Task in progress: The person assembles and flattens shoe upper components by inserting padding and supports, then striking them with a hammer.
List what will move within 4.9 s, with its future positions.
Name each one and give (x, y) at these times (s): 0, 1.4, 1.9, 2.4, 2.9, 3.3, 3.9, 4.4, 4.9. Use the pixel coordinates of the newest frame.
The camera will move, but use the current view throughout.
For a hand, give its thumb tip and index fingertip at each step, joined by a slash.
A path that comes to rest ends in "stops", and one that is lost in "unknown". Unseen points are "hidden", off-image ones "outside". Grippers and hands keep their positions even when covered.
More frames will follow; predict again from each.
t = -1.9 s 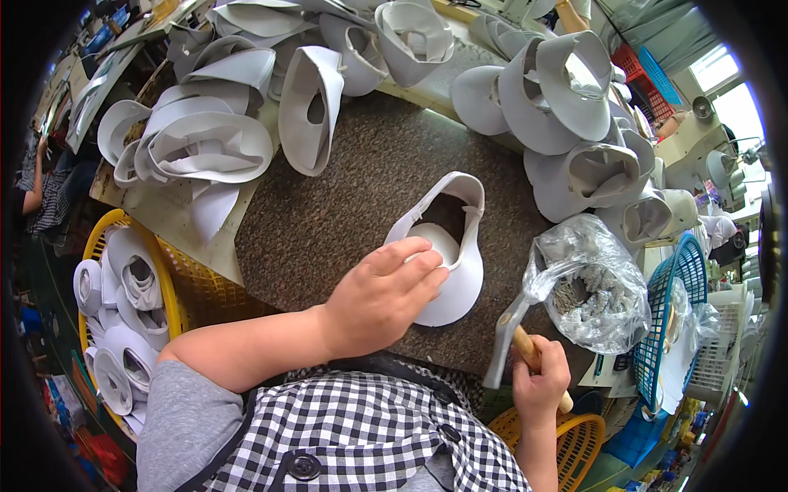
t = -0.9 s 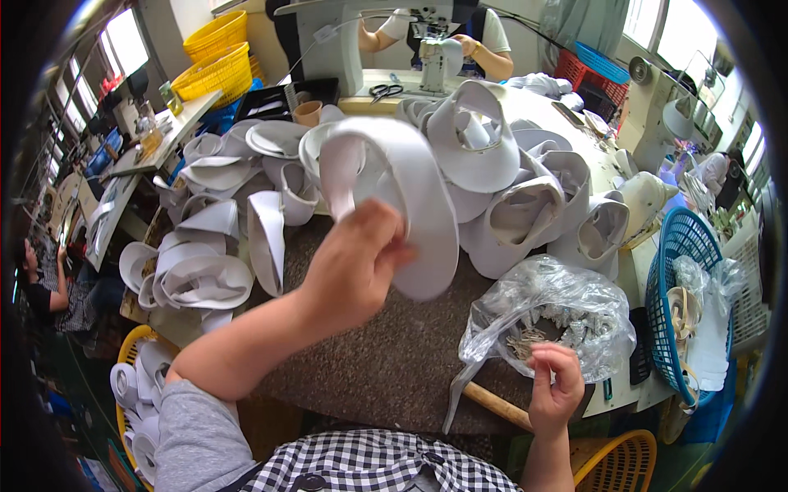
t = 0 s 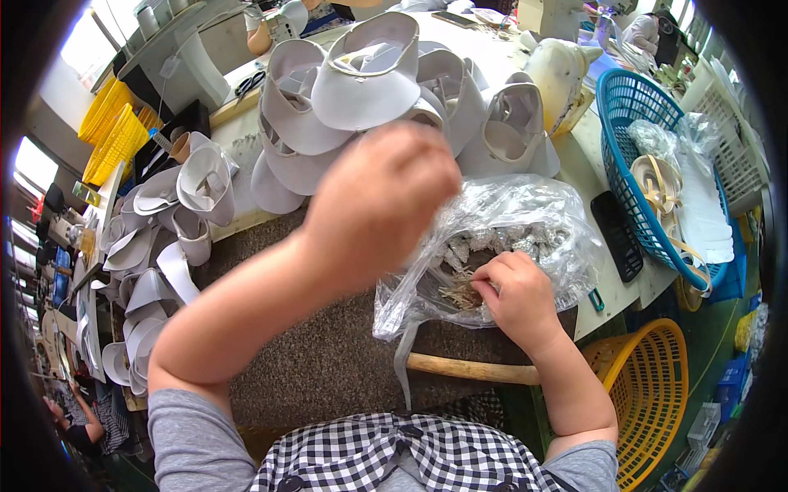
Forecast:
silver rhinestone ornament: hidden hidden hidden hidden hidden hidden (438, 326) (434, 338) (433, 343)
small metal pin: hidden (461, 357) (461, 348) (440, 355) hidden hidden hidden hidden hidden
left hand: (444, 194)/(444, 183) (450, 347)/(449, 365) (453, 372)/(463, 326) (426, 360)/(428, 346) (436, 369)/(442, 361) (433, 251)/(433, 243) (444, 346)/(446, 324) (422, 332)/(431, 338) (426, 334)/(430, 347)
right hand: (481, 285)/(485, 282) (460, 357)/(469, 347) (466, 338)/(429, 327) (448, 348)/(427, 349) (456, 367)/(450, 359) (489, 322)/(489, 319) (459, 339)/(467, 327) (452, 355)/(460, 344) (443, 358)/(452, 348)

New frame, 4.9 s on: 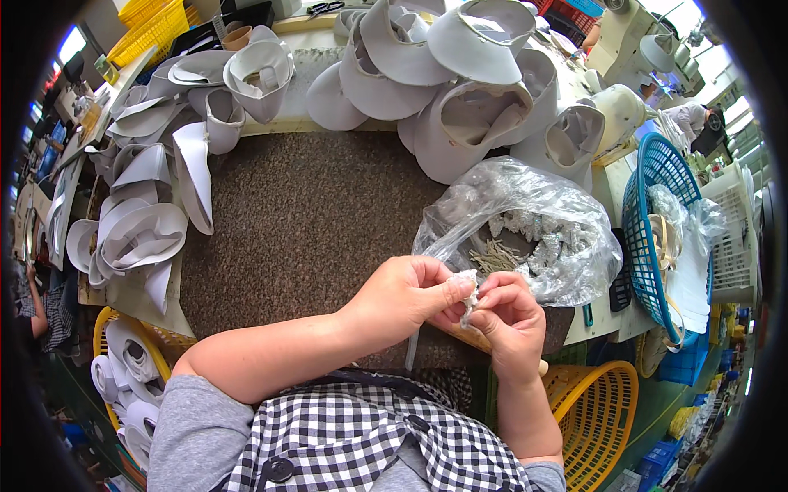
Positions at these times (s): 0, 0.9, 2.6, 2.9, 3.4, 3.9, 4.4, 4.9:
white shoe upper: (259, 77) (259, 77) (259, 77) (251, 70) (347, 219) (365, 283) (368, 266) (367, 273)
silver rhinestone ornament: (468, 295) (450, 301) (389, 246) (397, 265) (442, 247) (375, 299) (402, 332) (386, 274)
left hand: (469, 282)/(461, 299) (455, 280)/(443, 299) (346, 208)/(346, 191) (279, 106)/(278, 88) (296, 202)/(296, 201) (327, 258)/(333, 252) (360, 281)/(365, 252) (351, 307)/(356, 291)
right hand: (472, 313)/(484, 305) (460, 312)/(467, 304) (396, 252)/(380, 241) (406, 271)/(394, 258) (444, 258)/(437, 240) (371, 306)/(369, 289) (390, 345)/(383, 319) (381, 284)/(383, 271)

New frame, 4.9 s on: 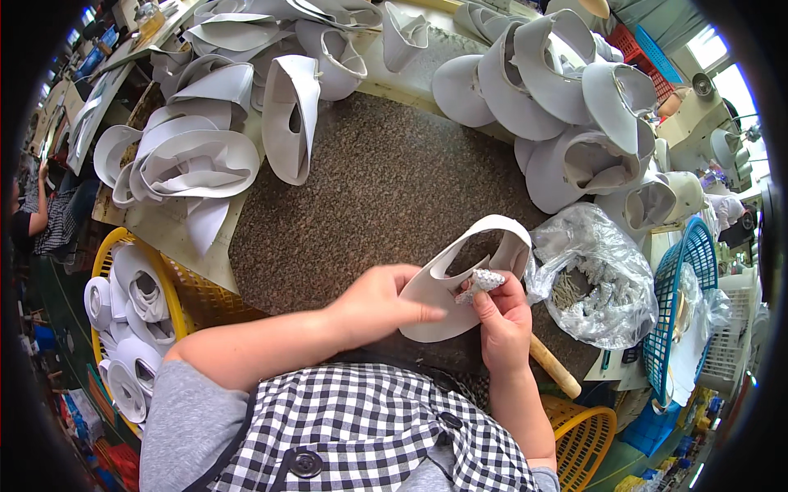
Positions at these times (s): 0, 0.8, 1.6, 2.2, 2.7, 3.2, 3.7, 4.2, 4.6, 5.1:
white shoe upper: (465, 277) (468, 270) (476, 279) (483, 267) (469, 273) (471, 272) (458, 244) (442, 246) (448, 260) (465, 249)
silver rhinestone ornament: (481, 283) (494, 300) (501, 304) (471, 293) (451, 291) (449, 290) (439, 277) (423, 279) (425, 290) hidden
left hand: (444, 306)/(443, 290) (458, 304)/(465, 291) (464, 313)/(469, 297) (449, 311)/(461, 300) (431, 304)/(437, 291) (433, 302)/(441, 288) (441, 290)/(443, 266) (423, 295)/(425, 264) (429, 300)/(431, 272) (425, 319)/(450, 283)
right hand: (477, 292)/(478, 278) (494, 307)/(499, 289) (494, 309)/(503, 294) (461, 300)/(468, 290) (458, 294)/(462, 286) (457, 286)/(460, 281) (472, 274)/(504, 224) (443, 275)/(453, 261) (451, 294)/(454, 285) (471, 277)/(464, 244)

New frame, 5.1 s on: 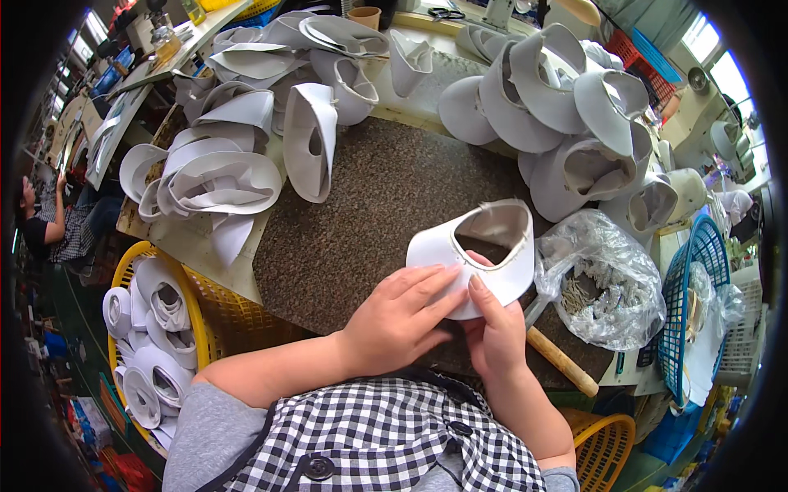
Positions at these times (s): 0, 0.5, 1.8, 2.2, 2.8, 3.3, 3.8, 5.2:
white shoe upper: (473, 256) (469, 253) (469, 263) (478, 273) (482, 278) stops
silver rhinestone ornament: hidden hidden (456, 261) (485, 264) (491, 272) (493, 280) (494, 287) (491, 290)
left hand: (437, 323)/(459, 286) (437, 271)/(438, 258) (439, 269)/(452, 259) (461, 277)/(471, 265) (462, 296)/(462, 280) (459, 291)/(465, 275) (468, 285)/(473, 271) (460, 293)/(461, 277)
right hand: (478, 281)/(473, 252) (470, 302)/(469, 273) (465, 292)/(480, 258) (490, 285)/(492, 255) (497, 292)/(496, 264) (505, 294)/(496, 271) (497, 300)/(502, 272) (485, 298)/(489, 274)

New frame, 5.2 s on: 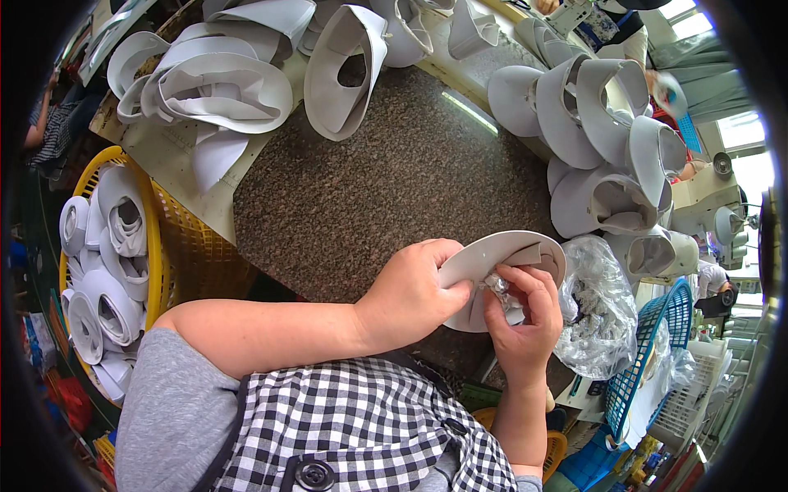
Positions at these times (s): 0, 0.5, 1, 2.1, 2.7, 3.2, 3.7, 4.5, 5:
white shoe upper: (500, 273) (502, 276) (498, 275) (492, 264) (501, 253) (515, 249) (526, 235) (485, 229) (483, 231)
silver rhinestone ornament: (499, 290) (500, 296) (495, 290) (488, 279) (478, 274) hidden hidden hidden hidden
left hand: (470, 286)/(472, 268) (467, 288)/(470, 278) (466, 284)/(469, 273) (461, 277)/(462, 262) (455, 284)/(465, 264) (470, 311)/(511, 278) (457, 283)/(451, 253) (474, 269)/(475, 234) (462, 270)/(464, 239)
right hand: (489, 296)/(504, 274) (489, 297)/(502, 281) (486, 295)/(500, 277) (480, 282)/(492, 268) (467, 276)/(480, 263) (534, 320)/(529, 271) (527, 285)/(534, 256) (489, 276)/(491, 255) (485, 273)/(484, 253)

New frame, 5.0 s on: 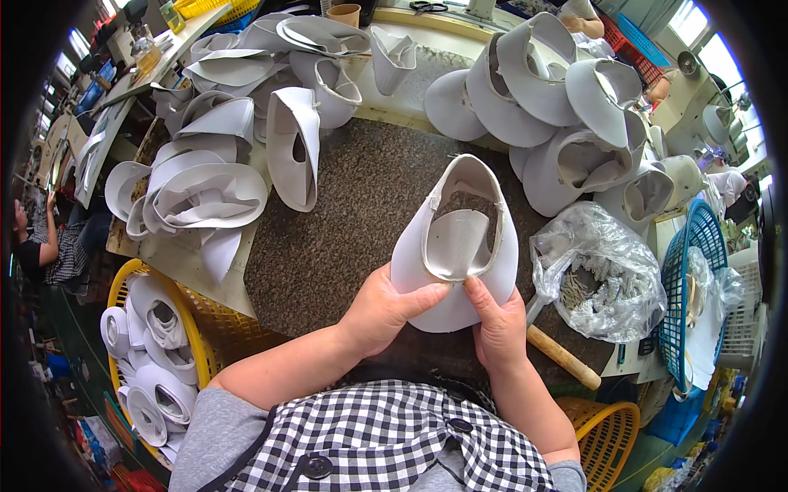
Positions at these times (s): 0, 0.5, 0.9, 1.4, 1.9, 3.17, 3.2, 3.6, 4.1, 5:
white shoe upper: (456, 244) (449, 247) (446, 251) (448, 251) (448, 256) (453, 250) (453, 249) (441, 262) (430, 259) (429, 261)
left hand: (442, 286)/(442, 257) (436, 289)/(435, 260) (434, 292)/(433, 261) (435, 296)/(434, 263) (432, 298)/(433, 268) (439, 292)/(440, 262) (439, 292)/(440, 262) (428, 285)/(425, 255) (416, 292)/(410, 272) (417, 293)/(421, 284)
right hand: (470, 280)/(468, 262) (465, 284)/(464, 265) (462, 287)/(461, 267) (454, 292)/(453, 275) (457, 292)/(450, 283) (465, 291)/(476, 259) (464, 291)/(479, 257) (452, 302)/(480, 260) (450, 285)/(492, 232) (431, 319)/(446, 294)

